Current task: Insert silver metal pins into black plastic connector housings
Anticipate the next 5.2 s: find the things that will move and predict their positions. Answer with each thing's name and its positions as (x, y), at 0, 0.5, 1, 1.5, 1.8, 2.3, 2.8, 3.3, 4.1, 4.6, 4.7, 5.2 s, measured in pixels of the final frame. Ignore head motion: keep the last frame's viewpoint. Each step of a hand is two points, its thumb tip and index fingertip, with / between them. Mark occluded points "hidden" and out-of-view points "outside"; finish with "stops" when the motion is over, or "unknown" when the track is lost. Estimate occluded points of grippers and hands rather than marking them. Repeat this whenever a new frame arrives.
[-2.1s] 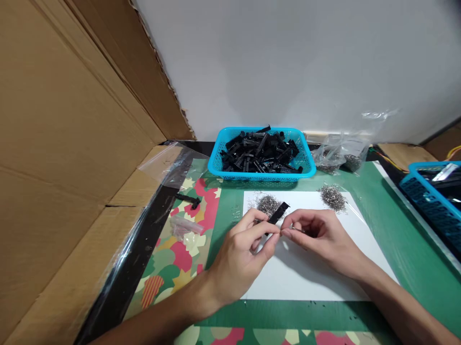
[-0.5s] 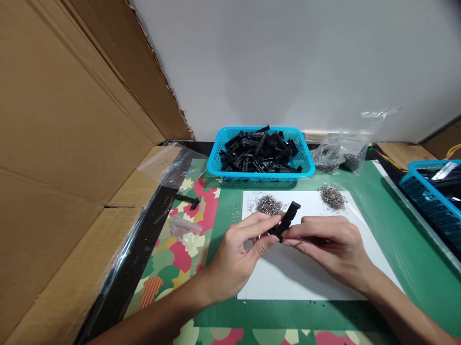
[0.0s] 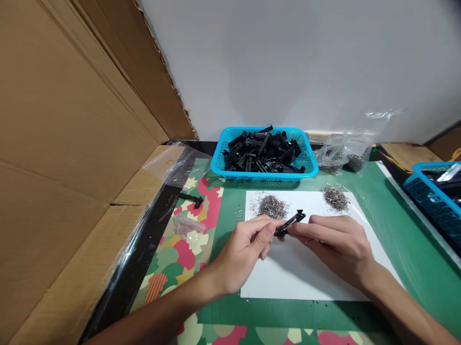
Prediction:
black plastic connector housing: (289, 224) (283, 228) (283, 228) (282, 228) (281, 229) (281, 230) (283, 231) (293, 235) (295, 249) stops
thin metal rod tool: hidden hidden hidden hidden (309, 253) (308, 256) (308, 260) (327, 232) (307, 226) (309, 232) (314, 227) (305, 235)
left hand: (277, 225)/(290, 220) (279, 233)/(282, 222) (279, 233)/(286, 220) (279, 234)/(286, 221) (279, 234)/(285, 220) (278, 236)/(285, 222) (278, 236)/(285, 225) (282, 244)/(287, 239) (289, 253)/(289, 256) (289, 253)/(289, 255) (290, 254)/(292, 253) (289, 257)/(289, 259)
right hand: (302, 229)/(290, 233) (298, 231)/(289, 233) (299, 233)/(290, 235) (301, 233)/(288, 235) (300, 234)/(286, 233) (302, 236)/(289, 236) (301, 237)/(286, 235) (338, 219)/(305, 223) (285, 206)/(303, 250) (289, 212)/(307, 252) (294, 207)/(310, 251) (284, 215)/(308, 253)

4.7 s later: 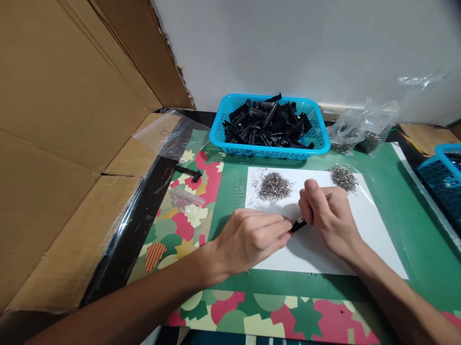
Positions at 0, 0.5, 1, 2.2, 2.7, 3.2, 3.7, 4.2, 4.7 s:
black plastic connector housing: (297, 225) (295, 228) (291, 225) (361, 200) outside hidden hidden hidden hidden
thin metal rod tool: (321, 203) (310, 211) (304, 210) hidden hidden hidden hidden hidden hidden
left hand: (289, 230)/(291, 230) (288, 233)/(287, 235) (286, 231)/(288, 235) (282, 209)/(295, 195) unknown
right hand: (301, 181)/(311, 228) (289, 189)/(309, 230) (287, 189)/(304, 227) (384, 205)/(370, 206) outside outside (324, 219)/(314, 223) (330, 211)/(318, 211) (291, 204)/(288, 204)

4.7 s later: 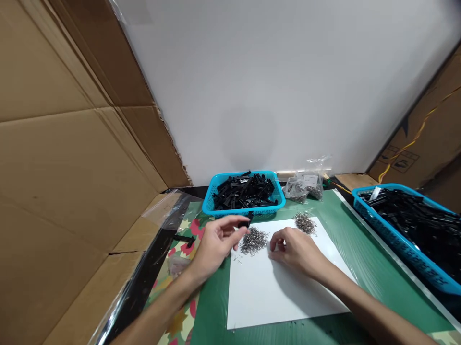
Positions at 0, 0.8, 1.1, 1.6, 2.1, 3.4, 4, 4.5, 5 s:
black plastic connector housing: (244, 221) (255, 240) (251, 239) (254, 245) (261, 254) (261, 253) (265, 254) (268, 260) (265, 264)
left hand: (250, 228)/(249, 222) (253, 251)/(253, 250) (255, 251)/(258, 259) (259, 261)/(263, 266) (262, 269)/(265, 278) (262, 266)/(259, 247) (262, 267)/(268, 255) (261, 265)/(269, 268) (262, 271)/(262, 260)
right hand: (275, 255)/(272, 255) (281, 251)/(277, 259) (280, 260)/(278, 265) (278, 255)/(277, 261) (264, 269)/(268, 270) (273, 264)/(266, 270) (265, 268)/(261, 272) (271, 262)/(265, 266) (272, 264)/(270, 270)

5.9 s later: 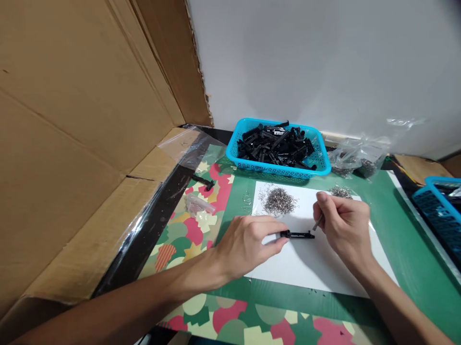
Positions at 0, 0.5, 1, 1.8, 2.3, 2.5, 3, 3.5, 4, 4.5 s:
black plastic connector housing: (297, 235) (297, 238) (294, 238) (293, 224) (291, 223) (290, 224) (293, 226) stops
thin metal rod tool: (318, 222) (304, 229) (300, 230) hidden hidden hidden hidden hidden hidden hidden
left hand: (287, 239)/(290, 231) (286, 240)/(293, 239) (286, 243)/(290, 242) (281, 231)/(285, 223) (281, 231)/(283, 224) (280, 233)/(284, 225) (285, 236)/(292, 228) (290, 244)/(295, 236) (292, 244)/(295, 235) (288, 241)/(294, 232)
right hand: (315, 193)/(317, 224) (306, 199)/(304, 228) (298, 204)/(299, 230) (354, 178)/(359, 213) (330, 207)/(328, 209) (330, 209)/(326, 211) (313, 217)/(317, 225) (305, 221)/(308, 228) (301, 217)/(305, 229) (302, 214)/(307, 232)

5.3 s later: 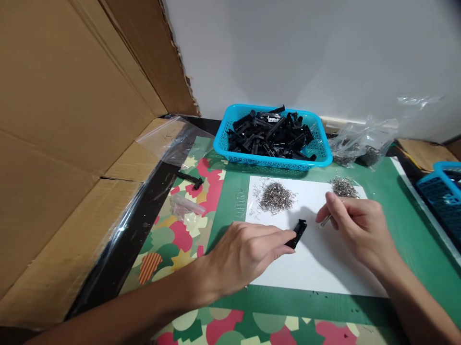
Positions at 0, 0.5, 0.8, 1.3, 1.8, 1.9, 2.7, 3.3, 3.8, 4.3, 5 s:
black plastic connector housing: (297, 234) (298, 235) (298, 235) (299, 235) (295, 231) (301, 227) (301, 222) hidden hidden hidden hidden
thin metal rod tool: (326, 219) (320, 217) (319, 218) (317, 219) (323, 217) (320, 205) hidden hidden outside hidden hidden
right hand: (325, 195)/(317, 223) (339, 189)/(333, 225) (328, 192)/(331, 226) (328, 191)/(326, 228) (343, 186)/(330, 224) (341, 186)/(321, 215) (297, 202)/(301, 221) outside outside/(438, 166) (369, 174)/(364, 205) (301, 194)/(308, 209)

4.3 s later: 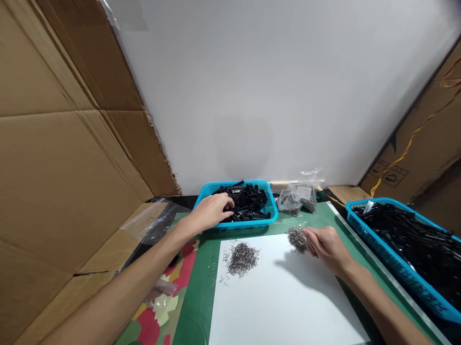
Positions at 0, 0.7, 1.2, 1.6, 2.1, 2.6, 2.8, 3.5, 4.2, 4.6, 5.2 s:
black plastic connector housing: hidden hidden hidden (231, 222) (247, 267) (257, 283) (262, 304) (274, 314) (267, 299) (256, 276) (258, 275)
thin metal rod tool: hidden hidden (267, 251) (279, 251) (286, 251) (277, 260) (283, 252) (281, 262) hidden hidden hidden
left hand: (233, 210)/(233, 209) (232, 215)/(232, 207) (235, 216)/(234, 208) (245, 225)/(242, 217) (259, 278)/(240, 273) (264, 293)/(253, 286) (255, 278)/(253, 299) (264, 296)/(268, 304) (261, 284)/(267, 287) (250, 267)/(258, 270) (258, 279)/(264, 276)
right hand: (301, 228)/(313, 254) (266, 253)/(275, 268) (267, 259)/(267, 263) (268, 261)/(274, 261) (273, 253)/(274, 261) (266, 266)/(267, 276) (271, 259)/(274, 264) (259, 281)/(267, 274) (263, 276)/(253, 278) (272, 269)/(270, 272) (271, 283)/(261, 257)

